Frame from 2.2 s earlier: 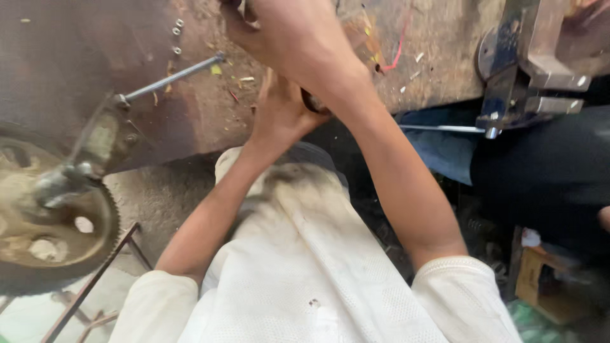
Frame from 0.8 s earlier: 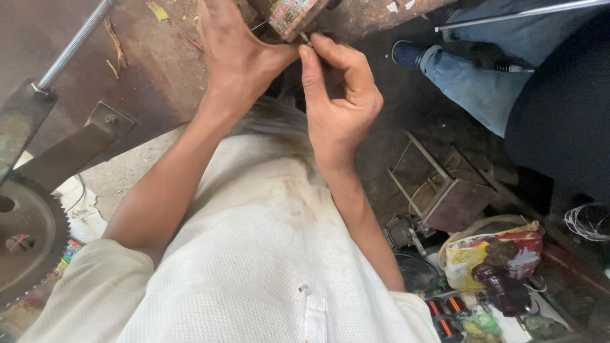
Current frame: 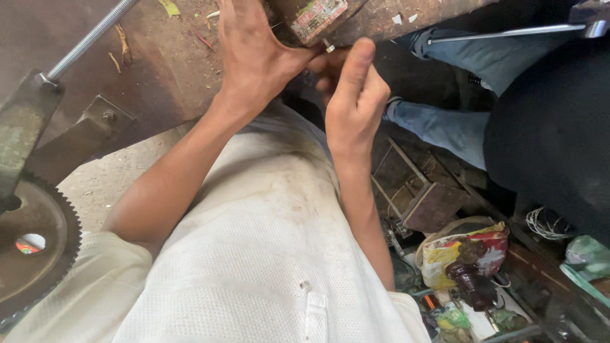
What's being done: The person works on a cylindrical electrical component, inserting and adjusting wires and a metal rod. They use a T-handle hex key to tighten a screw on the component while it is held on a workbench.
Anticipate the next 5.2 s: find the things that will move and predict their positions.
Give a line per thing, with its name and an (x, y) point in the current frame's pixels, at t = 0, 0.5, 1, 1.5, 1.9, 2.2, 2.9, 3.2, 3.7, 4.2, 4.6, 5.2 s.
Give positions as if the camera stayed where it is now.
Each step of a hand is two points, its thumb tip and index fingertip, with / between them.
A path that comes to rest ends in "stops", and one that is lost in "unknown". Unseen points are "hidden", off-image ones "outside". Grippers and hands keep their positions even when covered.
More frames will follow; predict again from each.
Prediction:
rusty cylindrical electric motor with wires: (313, 13) (313, 4) outside outside outside outside outside outside outside outside outside outside
small steel nut: (330, 48) (315, 50) (307, 47) (301, 56) (299, 55) (292, 49) (292, 59) (294, 55) (313, 58) hidden hidden hidden
left hand: (309, 46)/outside (315, 46)/outside (314, 48)/outside (310, 45)/outside (310, 46)/outside (308, 43)/outside (314, 47)/outside (308, 51)/outside (311, 50)/outside (311, 45)/outside (318, 55)/outside (333, 74)/outside
right hand: (354, 50)/(326, 65) (298, 68)/(320, 54) (308, 50)/(320, 59) (326, 74)/(318, 42) (317, 79)/(312, 57) (311, 73)/(301, 43) (316, 68)/(308, 51) (310, 67)/(301, 45) (311, 57)/(320, 61) (310, 55)/(316, 63) outside outside

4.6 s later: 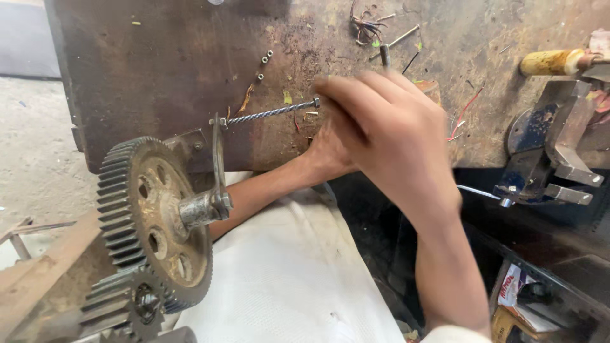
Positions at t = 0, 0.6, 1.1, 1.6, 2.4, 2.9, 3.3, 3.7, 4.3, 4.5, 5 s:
rusty cylindrical electric motor with wires: (419, 105) (413, 121) (435, 110) (404, 113) (403, 123) (404, 118) (407, 118) (409, 118) (409, 111) stops
small steel nut: (270, 53) (420, 118) (523, 163) (418, 136) (390, 141) (398, 132) (398, 131) (396, 134) (407, 129) stops
left hand: (382, 161)/(383, 104) (387, 176)/(388, 100) (430, 149)/(463, 70) (417, 144)/(403, 107) (401, 143)/(420, 94) (404, 138)/(419, 102) (406, 138)/(419, 100) (410, 139)/(421, 97) (410, 138)/(421, 95) (409, 138)/(423, 94) (406, 143)/(419, 94)
right hand: (323, 104)/(320, 82) (275, 58)/(274, 52) (524, 166)/(527, 161) (420, 143)/(426, 137) (392, 147)/(399, 141) (397, 138)/(406, 135) (406, 136)/(399, 134) (413, 134)/(390, 140) (414, 143)/(418, 125) (417, 138)/(421, 122) (415, 136)/(416, 124)

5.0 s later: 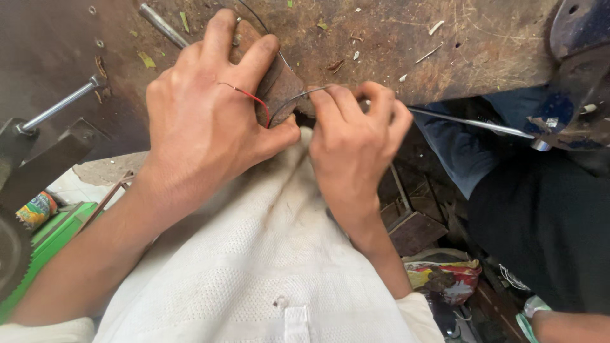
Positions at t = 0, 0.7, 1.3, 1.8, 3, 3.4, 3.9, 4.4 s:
rusty cylindrical electric motor with wires: (259, 80) (257, 79) (257, 79) (261, 77) (267, 103) (264, 98) (261, 93) (252, 103)
left hand: (284, 129)/(272, 42) (283, 124)/(266, 42) (282, 122)/(263, 44) (269, 140)/(263, 27) (289, 119)/(283, 110) unknown
right hand: (319, 104)/(314, 84) (314, 109)/(308, 89) (305, 97)/(307, 96) (309, 93)/(310, 91) (336, 66)/(333, 98) (314, 83)/(327, 94) (324, 92)/(312, 107) (297, 121)/(301, 116)

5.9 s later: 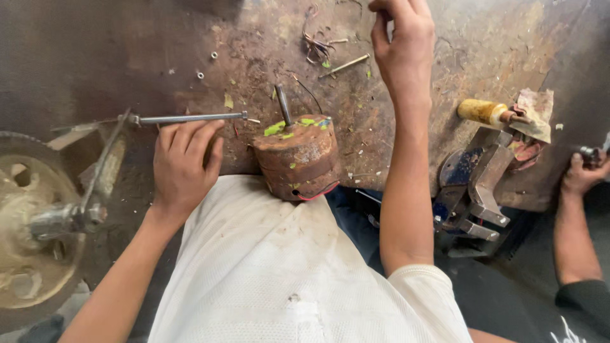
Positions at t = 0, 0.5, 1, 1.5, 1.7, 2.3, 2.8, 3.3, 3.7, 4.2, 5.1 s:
rusty cylindrical electric motor with wires: (297, 157) (275, 127) (260, 173) (260, 173) (260, 173) (260, 173) (225, 139) (261, 152) (258, 146) (251, 153) (242, 154)
long thin dull metal bolt: (344, 66) (338, 33) (368, 94) (394, 90) (404, 88) (273, 59) stops
long thin shiny silver bolt: hidden hidden hidden outside outside (125, 181) (234, 117) (229, 77) (215, 66) (243, 67) (206, 85)
left hand: (223, 141)/(219, 120) (276, 188)/(246, 106) (163, 192)/(158, 165) outside outside (124, 222)/(179, 233) (177, 192)/(150, 124) (258, 196)/(213, 126) (259, 179)/(196, 111) (244, 197)/(204, 119) (250, 196)/(214, 120)
right hand: (380, 17)/(378, 6) (359, 48)/(360, 39) (380, 75)/(381, 68) (388, 92)/(403, 84) (406, 76)/(422, 66) (188, 192)/(179, 126) (238, 74)/(231, 44) (224, 43)/(235, 15) (213, 38)/(219, 8) (241, 36)/(253, 16) (200, 68)/(207, 54)

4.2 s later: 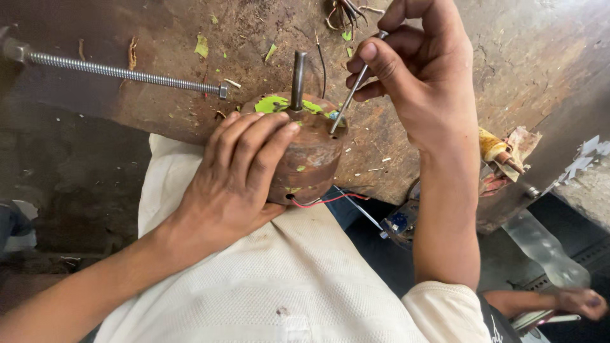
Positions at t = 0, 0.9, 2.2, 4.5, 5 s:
rusty cylindrical electric motor with wires: (295, 151) (282, 147) (275, 139) (275, 140) (279, 145)
long thin shiny silver bolt: (356, 83) (312, 97) (303, 115) hidden hidden
left hand: (293, 208)/(288, 130) (295, 204)/(296, 131) (289, 193)/(296, 107) (297, 162)/(300, 150) (296, 172)/(300, 157)
right hand: (368, 43)/(392, 24) (306, 69)/(322, 55) (352, 113)/(327, 97) (305, 179)/(317, 182) (313, 182)/(319, 184)

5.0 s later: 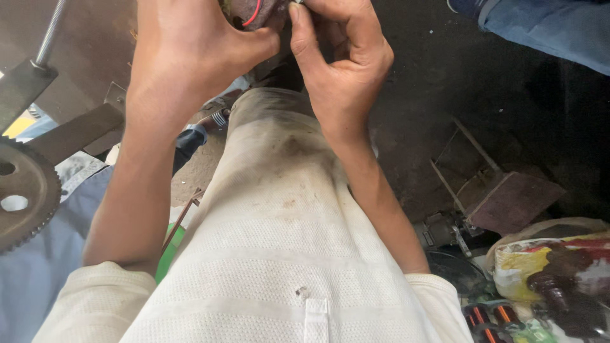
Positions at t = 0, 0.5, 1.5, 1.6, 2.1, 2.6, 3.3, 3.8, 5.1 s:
rusty cylindrical electric motor with wires: (253, 14) (253, 3) (248, 0) outside (244, 5) (241, 0) (247, 5) (240, 5) (242, 0)
small steel nut: (297, 2) outside (289, 19) (288, 20) (276, 34) (281, 22) (280, 27) (280, 28) (275, 22)
left hand: (269, 24)/outside (269, 34)/outside (267, 52)/outside (267, 54)/outside (275, 59)/outside (267, 56)/outside (274, 59)/outside (273, 55)/outside (273, 54)/outside
right hand: (297, 12)/(309, 4) (307, 4)/(309, 11) (313, 40)/(297, 24) (321, 44)/(303, 20) (296, 26)/(282, 11) (310, 36)/(296, 28) (307, 32)/(292, 24) (278, 38)/(287, 38) (273, 37)/(286, 27)

